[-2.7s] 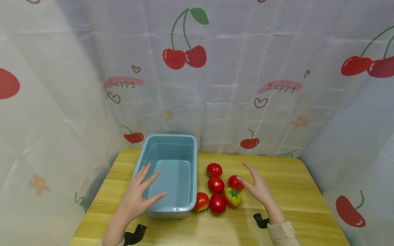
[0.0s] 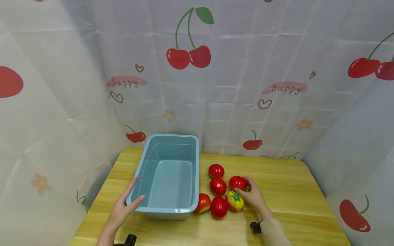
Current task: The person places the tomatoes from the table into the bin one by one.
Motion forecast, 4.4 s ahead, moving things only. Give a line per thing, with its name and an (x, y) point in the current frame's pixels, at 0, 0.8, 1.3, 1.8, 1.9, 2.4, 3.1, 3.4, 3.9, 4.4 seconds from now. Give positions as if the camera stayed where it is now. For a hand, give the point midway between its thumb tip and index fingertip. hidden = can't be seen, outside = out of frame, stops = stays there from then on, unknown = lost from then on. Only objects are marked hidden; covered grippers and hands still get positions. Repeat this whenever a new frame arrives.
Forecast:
red and yellow tomato: (238, 184) (233, 169) (227, 164) (217, 160) (214, 160) (202, 164) (189, 172) (182, 183) (184, 174) (184, 174)
right hand: (241, 182) (236, 169) (230, 163) (220, 159) (218, 159) (205, 163) (193, 171) (192, 171) (196, 171) (201, 169)

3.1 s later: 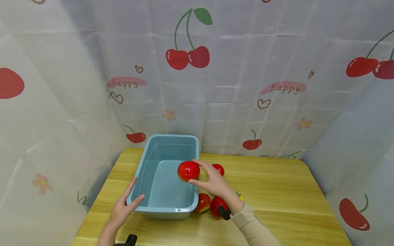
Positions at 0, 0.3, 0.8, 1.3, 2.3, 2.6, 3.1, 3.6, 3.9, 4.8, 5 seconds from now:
red and yellow tomato: (188, 172) (182, 182) (184, 174) stops
right hand: (192, 170) (192, 170) (195, 171) (201, 169) (212, 168) (215, 169) (220, 171) (224, 174) (227, 175) (235, 181) (236, 183)

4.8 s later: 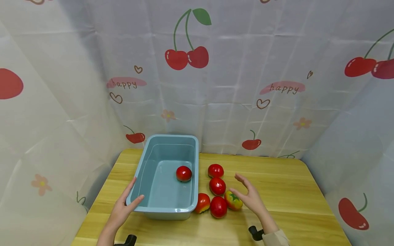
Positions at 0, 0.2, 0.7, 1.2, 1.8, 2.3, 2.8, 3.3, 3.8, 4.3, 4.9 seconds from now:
red and yellow tomato: (233, 200) (233, 200) (233, 200) (233, 200) (234, 199) (234, 199) (235, 198) (235, 192) (233, 185) (230, 181) (222, 175)
right hand: (235, 181) (235, 183) (235, 187) (234, 191) (234, 196) (234, 197) (235, 195) (236, 190) (235, 184) (232, 179) (224, 173)

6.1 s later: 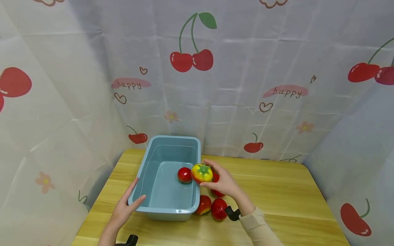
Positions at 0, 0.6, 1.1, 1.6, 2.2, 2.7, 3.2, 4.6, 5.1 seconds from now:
red and yellow tomato: (202, 174) (193, 175) (166, 193) stops
right hand: (203, 172) (195, 174) (198, 175) (203, 175) (208, 176) (212, 178) (214, 181) (219, 190) (218, 191)

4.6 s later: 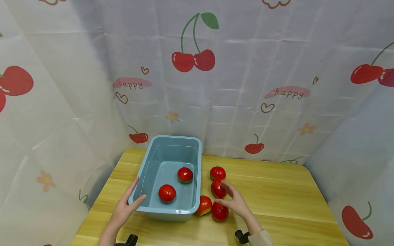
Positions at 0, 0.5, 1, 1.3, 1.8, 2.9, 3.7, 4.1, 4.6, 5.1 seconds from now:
red and yellow tomato: (220, 211) (220, 211) (220, 211) (220, 211) (220, 211) (220, 211) (224, 202) (225, 196) (223, 188) (219, 181)
right hand: (220, 190) (219, 192) (218, 194) (217, 196) (217, 200) (216, 204) (220, 195) (221, 189) (219, 181) (215, 175)

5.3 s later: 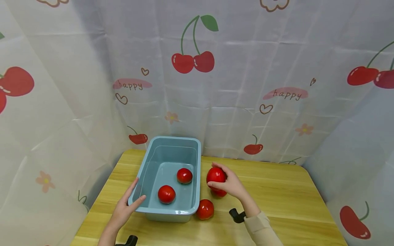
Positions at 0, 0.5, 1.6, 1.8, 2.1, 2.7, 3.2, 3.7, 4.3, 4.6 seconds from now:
red and yellow tomato: (216, 178) (208, 173) (192, 173) (190, 174) (171, 199) stops
right hand: (213, 173) (205, 169) (189, 170) (188, 171) (190, 172) (201, 170) (208, 172) (213, 174) (216, 176) (218, 177)

